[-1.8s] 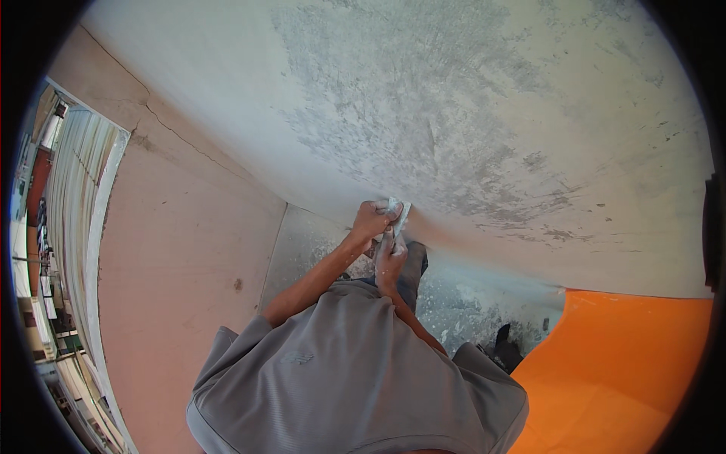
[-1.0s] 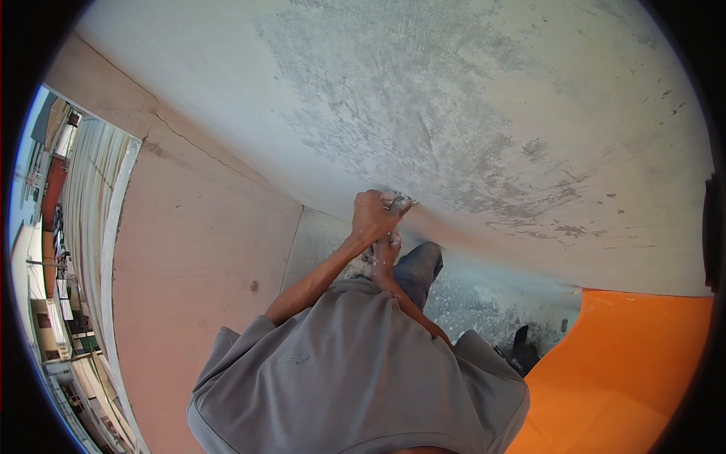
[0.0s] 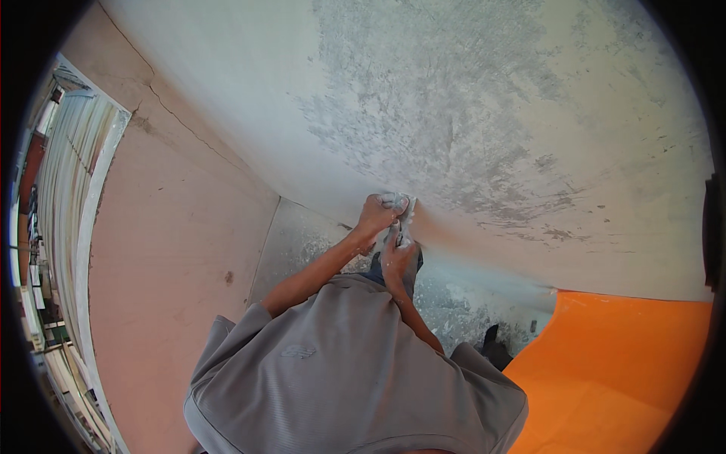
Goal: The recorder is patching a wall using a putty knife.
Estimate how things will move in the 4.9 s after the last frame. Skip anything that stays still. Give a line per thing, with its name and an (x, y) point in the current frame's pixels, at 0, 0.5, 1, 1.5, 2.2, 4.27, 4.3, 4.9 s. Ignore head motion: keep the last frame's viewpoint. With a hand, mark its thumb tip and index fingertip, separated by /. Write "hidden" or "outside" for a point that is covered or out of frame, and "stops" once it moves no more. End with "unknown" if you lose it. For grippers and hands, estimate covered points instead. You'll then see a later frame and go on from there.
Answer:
metal putty knife with wooden handle: (404, 222) (393, 220) (412, 222) (400, 222) (386, 219) (401, 219) (403, 218) (393, 218)
left hand: (407, 201)/(408, 207) (404, 202)/(399, 205) (402, 208)/(408, 205) (403, 200)/(406, 204) (395, 200)/(385, 200) (394, 202)/(400, 202) stops
right hand: (396, 224)/(393, 229) (384, 223)/(374, 228) (409, 235)/(414, 238) (392, 230)/(398, 233) (375, 221)/(376, 226) (395, 229)/(401, 237) (397, 228)/(403, 237) (386, 221)/(382, 230)

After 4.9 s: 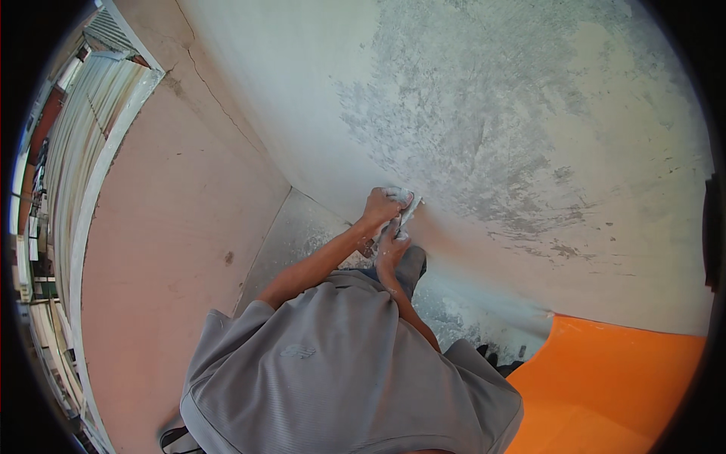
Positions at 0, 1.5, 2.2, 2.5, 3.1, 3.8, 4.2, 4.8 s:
metal putty knife with wooden handle: (404, 218) (424, 229) (401, 223) (408, 224) (405, 224) (395, 219) (403, 223) (403, 222)
left hand: (411, 196)/(410, 202) (424, 208)/(425, 213) (413, 202)/(396, 207) (412, 206)/(407, 214) (410, 205)/(409, 211) (406, 201)/(395, 209) (407, 204)/(405, 211) (408, 205)/(405, 213)
right hand: (397, 220)/(392, 229) (415, 235)/(420, 244) (393, 223)/(387, 231) (400, 225)/(394, 236) (402, 225)/(397, 232) (389, 217)/(377, 226) (396, 226)/(396, 228) (393, 224)/(390, 231)

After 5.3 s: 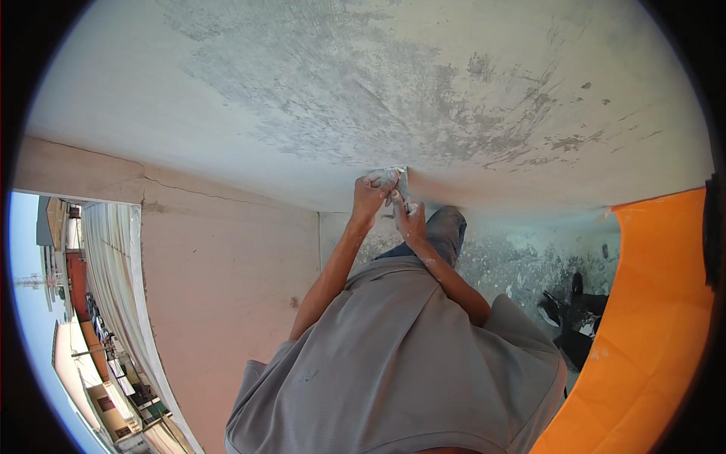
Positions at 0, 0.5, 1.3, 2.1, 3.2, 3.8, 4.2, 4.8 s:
metal putty knife with wooden handle: (405, 194) (436, 233) (466, 281) hidden hidden hidden hidden hidden
left hand: (396, 177)/(395, 184) (333, 247)/(335, 245) (372, 276)/(368, 275) (430, 79)/(381, 39) unknown
right hand: (394, 196)/(398, 203) (430, 241)/(439, 238) (461, 286)/(463, 287) (490, 326)/(491, 328) (474, 307)/(475, 308) (473, 321)/(475, 319) (476, 324)/(479, 322) (484, 324)/(487, 324)

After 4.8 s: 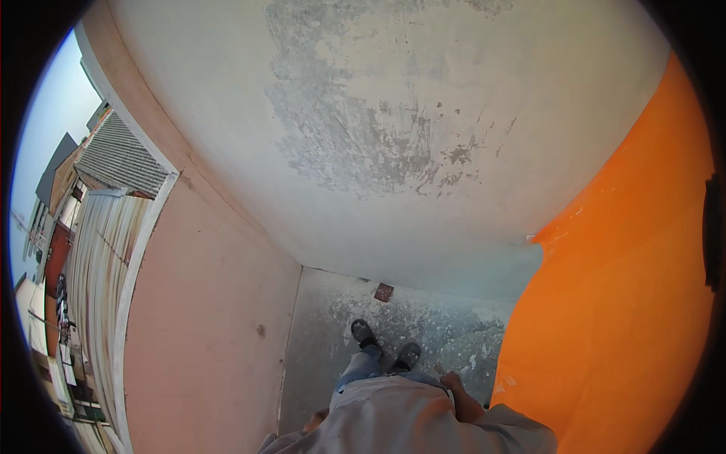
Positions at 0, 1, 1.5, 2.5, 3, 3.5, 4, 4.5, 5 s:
metal putty knife with wooden handle: hidden (432, 360) (407, 379) (408, 376) (418, 373) (416, 377) (420, 355) stops
left hand: (332, 405)/(332, 401) (340, 132)/(330, 104) (367, 200)/(371, 181) (364, 215)/(374, 198) (315, 79)/(316, 51) outside outside outside outside
right hand: (440, 375)/(445, 377) (430, 361)/(433, 363) (407, 375)/(412, 377) (409, 374)/(413, 377) (416, 370)/(420, 374) (417, 372)/(419, 376) (422, 356)/(427, 359) (416, 359)/(418, 365) (415, 356)/(421, 358)

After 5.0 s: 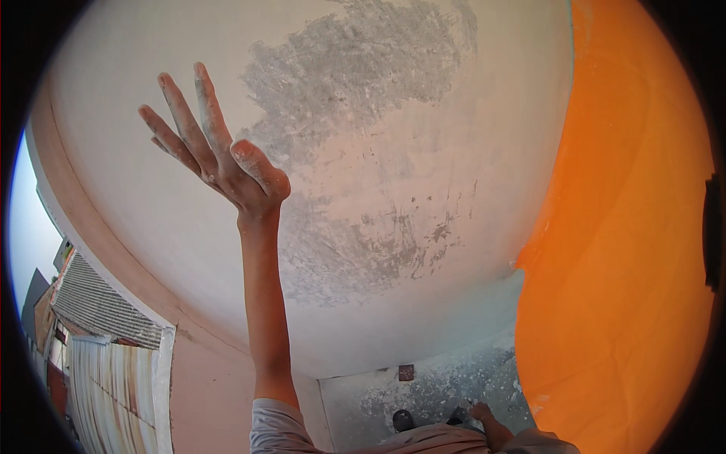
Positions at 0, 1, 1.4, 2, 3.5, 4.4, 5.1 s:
metal putty knife with wooden handle: (470, 407) (451, 179) (457, 196) (454, 148) (426, 54) (459, 204) (453, 188)
left hand: (271, 124)/(259, 77) (295, 136)/(296, 104) (297, 135)/(297, 104) (290, 141)/(300, 111) unknown
right hand: (466, 411)/(471, 410) (446, 197)/(452, 196) (445, 210)/(451, 210) (434, 154)/(441, 148) (384, 62)/(401, 49) (430, 177)/(439, 167) (431, 174)/(441, 165)

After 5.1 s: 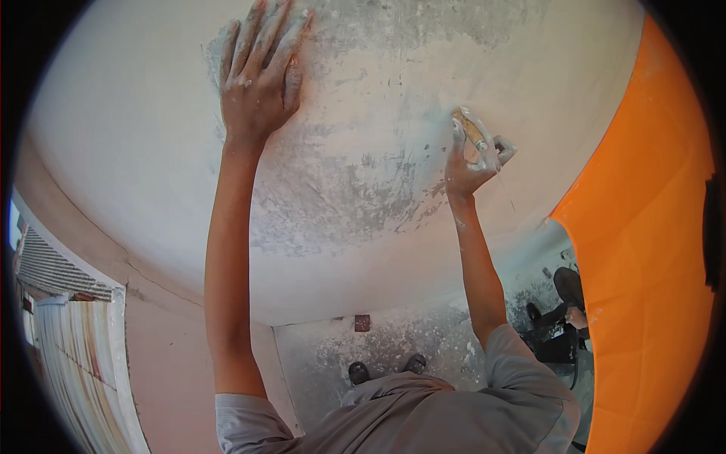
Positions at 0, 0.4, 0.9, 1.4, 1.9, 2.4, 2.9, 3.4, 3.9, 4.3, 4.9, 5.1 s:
metal putty knife with wooden handle: (481, 144) (488, 151) (392, 313) (411, 315) (428, 258) (405, 283) (414, 249) (407, 258) (365, 292) (361, 294) (375, 269) (366, 278)
left hand: (295, 47)/(303, 10) (302, 55)/(308, 13) (424, 130)/(446, 97) (433, 131)/(452, 101) (307, 150)/(283, 111) (314, 149)/(285, 111) (325, 156)/(298, 117) (379, 242)/(381, 235) (362, 279)/(365, 279) (351, 281)/(358, 280) (360, 274)/(345, 257) (350, 271)/(345, 260)
right hand: (459, 122)/(472, 115) (450, 150)/(456, 144) (382, 325)/(389, 323) (415, 322)/(420, 322) (423, 259)/(423, 256) (412, 280)/(408, 299) (416, 251)/(411, 271) (412, 258)/(403, 276) (366, 306)/(367, 313) (366, 305)/(370, 313) (378, 286)/(382, 285) (373, 289)/(374, 288)

